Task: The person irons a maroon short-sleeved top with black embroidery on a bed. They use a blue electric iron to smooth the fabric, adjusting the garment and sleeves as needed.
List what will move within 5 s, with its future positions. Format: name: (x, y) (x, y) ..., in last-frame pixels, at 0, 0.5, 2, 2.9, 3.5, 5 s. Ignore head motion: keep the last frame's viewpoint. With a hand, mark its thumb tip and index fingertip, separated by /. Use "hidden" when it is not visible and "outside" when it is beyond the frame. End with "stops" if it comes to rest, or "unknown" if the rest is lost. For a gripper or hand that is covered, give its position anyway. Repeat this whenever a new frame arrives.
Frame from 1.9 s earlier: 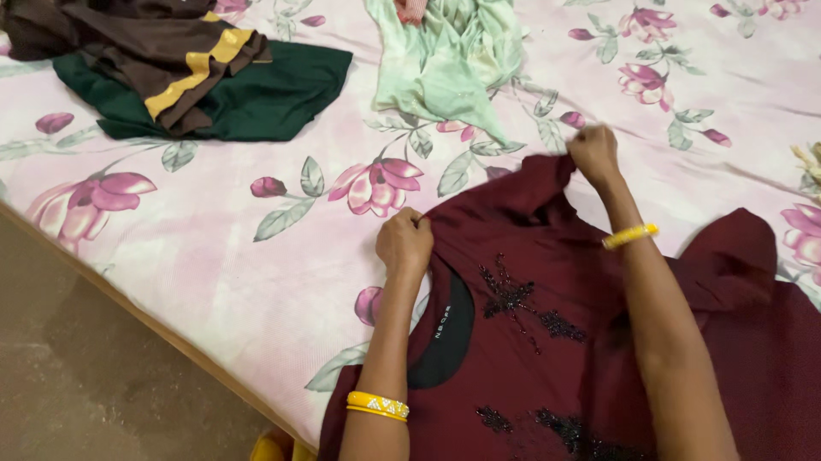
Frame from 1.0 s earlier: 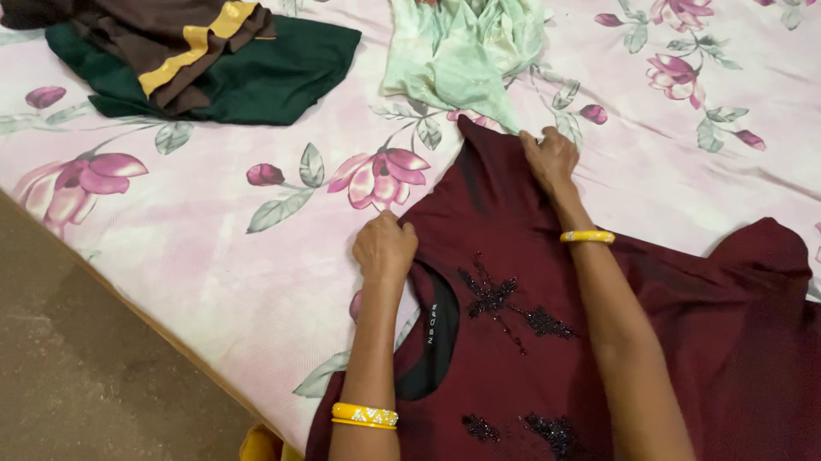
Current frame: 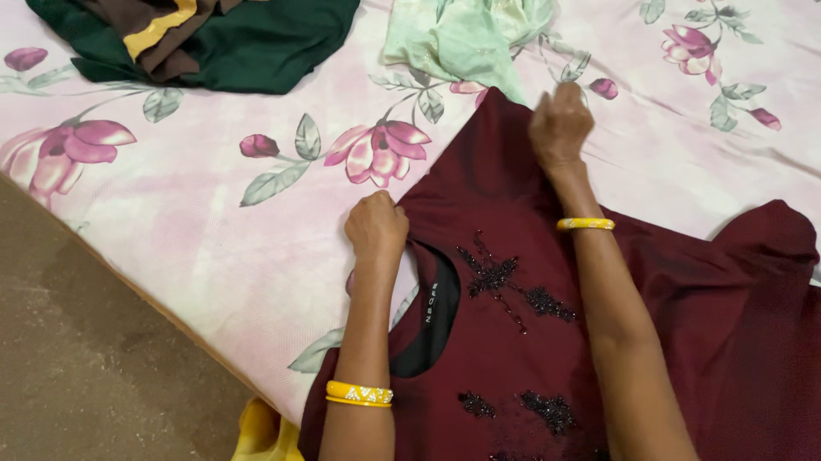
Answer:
maroon embroidered top: (564, 339) (572, 346) (575, 371) stops
blue electric iron: hidden hidden outside outside (583, 251) (546, 208)
left hand: (397, 206)/(388, 211) (416, 210)/(399, 201) (532, 340)/(507, 277) (580, 371)/(568, 317) (474, 283)/(462, 238) (470, 261)/(441, 211)
right hand: (543, 96)/(553, 96) (503, 145)/(518, 143) outside outside (580, 207)/(585, 180) (547, 172)/(561, 165)

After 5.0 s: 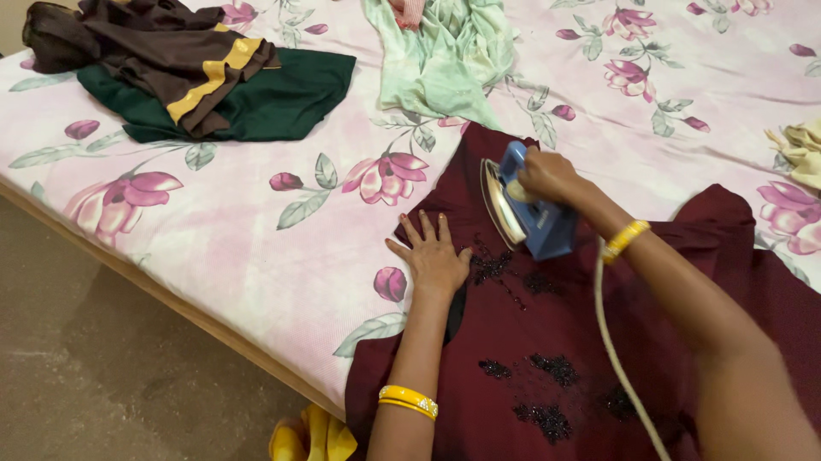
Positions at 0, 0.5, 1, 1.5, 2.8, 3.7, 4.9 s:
blue electric iron: (527, 202) (518, 187) (532, 187) (555, 208) (511, 173) (497, 181) (530, 231)
left hand: (469, 253)/(439, 214) (471, 251)/(441, 214) (466, 251)/(437, 213) (465, 249)/(435, 211) (420, 222)/(411, 227) (412, 225)/(402, 228) (413, 228)/(406, 232)
right hand: (523, 174)/(534, 169) (517, 159)/(524, 153) (533, 159)/(540, 151) (548, 181)/(560, 170) (508, 144)/(512, 141) (487, 165)/(493, 152) (539, 215)/(536, 198)

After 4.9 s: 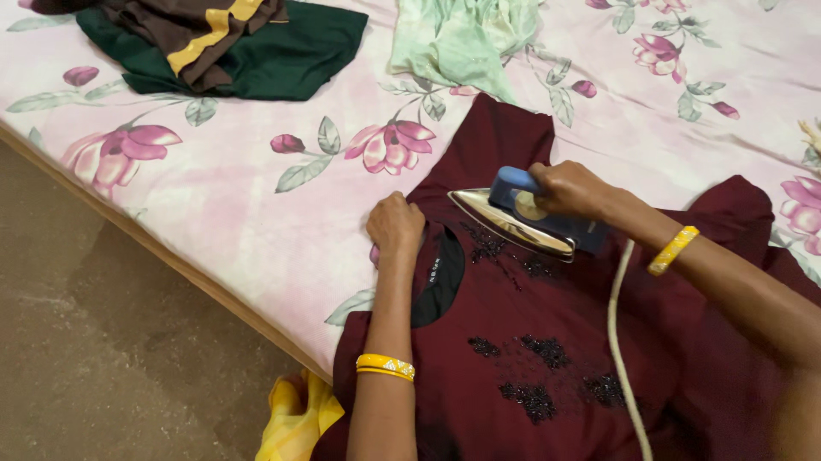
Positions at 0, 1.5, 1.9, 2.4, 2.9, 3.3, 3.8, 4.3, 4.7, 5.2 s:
blue electric iron: (529, 215) (506, 144) (542, 181) (533, 140) (572, 173) (558, 145) (682, 238) outside outside outside
left hand: (409, 204)/(401, 208) (407, 202)/(403, 193) (406, 203)/(401, 197) (407, 206)/(401, 202) (408, 206)/(402, 205) (406, 206)/(401, 203) (412, 203)/(397, 189) (508, 257)/(491, 212) (556, 312)/(546, 270) (491, 316)/(490, 283)
right hand: (540, 199)/(539, 181) (505, 127)/(511, 116) (539, 158)/(552, 146) (540, 127)/(549, 112) (570, 147)/(589, 134) (572, 122)/(577, 115) (697, 215)/(710, 206) outside outside outside

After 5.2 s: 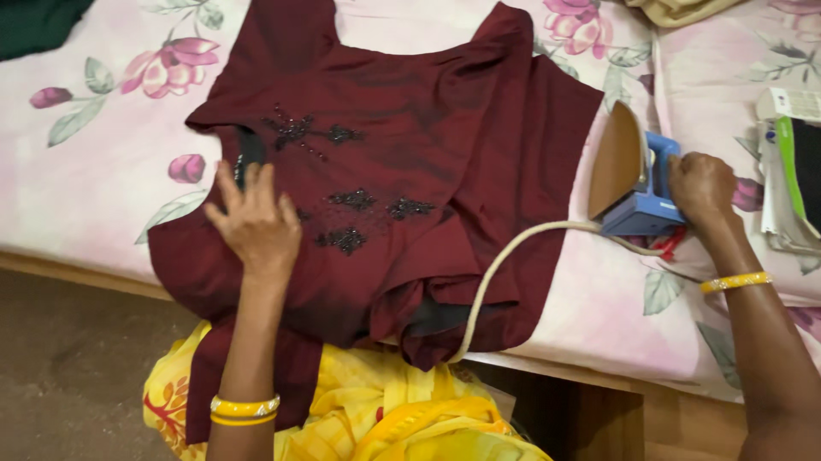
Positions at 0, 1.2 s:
left hand: (284, 198)/(265, 167) (198, 240)/(153, 225)
right hand: (669, 156)/(683, 174) (238, 154)/(248, 144)

